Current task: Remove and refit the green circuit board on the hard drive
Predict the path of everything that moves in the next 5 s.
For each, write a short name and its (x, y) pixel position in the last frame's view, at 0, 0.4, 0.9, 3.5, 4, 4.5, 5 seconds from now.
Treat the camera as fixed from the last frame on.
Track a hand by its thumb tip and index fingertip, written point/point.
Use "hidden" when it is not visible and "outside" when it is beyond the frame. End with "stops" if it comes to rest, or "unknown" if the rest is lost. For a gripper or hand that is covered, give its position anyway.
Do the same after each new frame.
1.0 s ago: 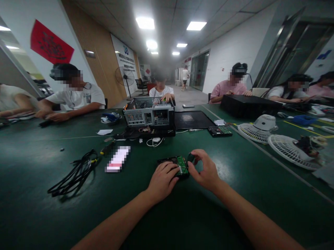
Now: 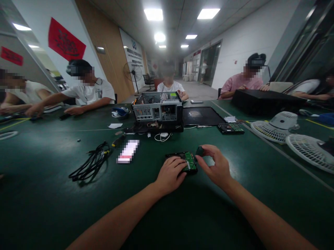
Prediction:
green-handled screwdriver: (199, 151) (198, 153) (198, 154) (210, 168) (210, 167) (211, 173) (201, 183)
right hand: (199, 157)/(203, 147) (200, 157)/(202, 148) (199, 157)/(203, 146) (205, 164)/(206, 158) (205, 164)/(207, 158) (205, 163)/(207, 162) (200, 164)/(203, 166)

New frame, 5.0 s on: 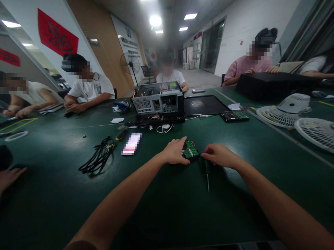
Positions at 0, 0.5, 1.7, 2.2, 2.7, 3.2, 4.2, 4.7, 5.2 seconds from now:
black hard drive: (187, 151) (195, 139) (261, 133) (234, 139) (208, 145) (181, 151) (179, 157) (182, 160) (181, 159)
green circuit board: (192, 149) (201, 136) (252, 125) (220, 128) (220, 128) (220, 128) (220, 128) (220, 130) (214, 134)
green-handled screwdriver: (207, 168) (207, 168) (207, 168) (207, 168) (207, 168) (207, 168) (219, 136) (222, 126) (220, 130)
left hand: (191, 163)/(187, 136) (207, 136)/(191, 126) (169, 157)/(171, 152) (169, 157)/(171, 153) (170, 156)/(171, 151) (185, 168)/(171, 145) (178, 170)/(170, 144) (176, 173)/(174, 146) (176, 173)/(175, 147)
right hand: (203, 153)/(206, 155) (202, 137)/(192, 134) (265, 121)/(256, 130) unknown

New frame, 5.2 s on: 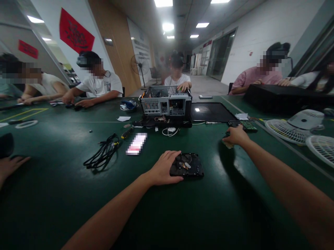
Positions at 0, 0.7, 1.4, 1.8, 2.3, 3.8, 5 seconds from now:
black hard drive: (186, 165) (186, 157) (182, 155) (187, 158) (184, 157) stops
green circuit board: (224, 144) (209, 156) (200, 161) (195, 160) (192, 160) (195, 160) (195, 159)
green-handled screwdriver: (230, 139) (231, 152) (215, 158) (215, 163) (211, 160) stops
left hand: (181, 180)/(181, 152) (186, 168)/(183, 150) (193, 163)/(197, 158) (182, 153)/(181, 146) (178, 149)/(175, 143) (189, 163)/(191, 156) (194, 171)/(195, 165)

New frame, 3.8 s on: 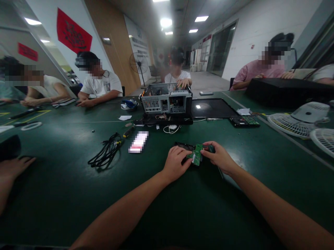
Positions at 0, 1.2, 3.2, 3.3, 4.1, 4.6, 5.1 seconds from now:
green-handled screwdriver: (213, 153) (211, 154) hidden hidden (249, 143) (244, 142) (216, 150)
left hand: (191, 159)/(193, 152) (196, 166)/(197, 160) (197, 167)/(200, 159) (197, 167)/(200, 159) (198, 170)/(200, 165) (199, 170)/(193, 155) (198, 170)/(199, 159)

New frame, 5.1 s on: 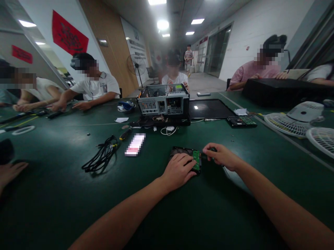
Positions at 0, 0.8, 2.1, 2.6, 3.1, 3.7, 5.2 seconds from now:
green-handled screwdriver: (214, 151) (212, 158) (209, 157) (209, 157) (210, 157) (211, 149) (206, 146)
left hand: (196, 172)/(197, 161) (196, 172)/(198, 161) (196, 172)/(198, 161) (196, 172)/(199, 162) (197, 173)/(199, 160) (192, 174)/(192, 144) unknown
right hand: (203, 150)/(204, 152) (197, 149)/(198, 149) (195, 149)/(197, 151) (196, 149)/(198, 150) (197, 148)/(199, 150) (211, 149)/(211, 138) (206, 145)/(207, 141)

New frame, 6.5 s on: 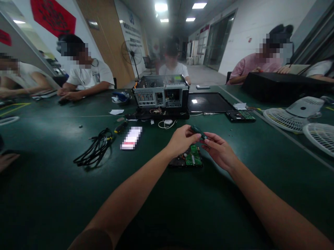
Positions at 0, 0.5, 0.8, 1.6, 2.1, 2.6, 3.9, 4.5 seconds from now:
black hard drive: (185, 157) (185, 157) (184, 156) (184, 156) (184, 157) (186, 156) (195, 151) (196, 151)
green circuit board: (194, 156) (194, 156) (193, 156) (193, 156) (193, 152) (193, 147) (190, 140) (190, 140)
green-handled screwdriver: (198, 133) (189, 128) (192, 131) (191, 130) (192, 132) (188, 129) (180, 126) (180, 126)
left hand: (202, 134)/(198, 132) (192, 128)/(191, 122) (193, 129)/(192, 122) (192, 130)/(192, 122) (195, 132)/(196, 124) (188, 129)/(191, 121) (181, 125)/(184, 116) (184, 124)/(187, 116)
right hand: (206, 141)/(206, 134) (204, 142)/(204, 138) (199, 153)/(198, 143) (198, 152)/(197, 145) (191, 173)/(189, 160) (203, 158)/(194, 158) (200, 166)/(195, 143) (201, 164)/(196, 144)

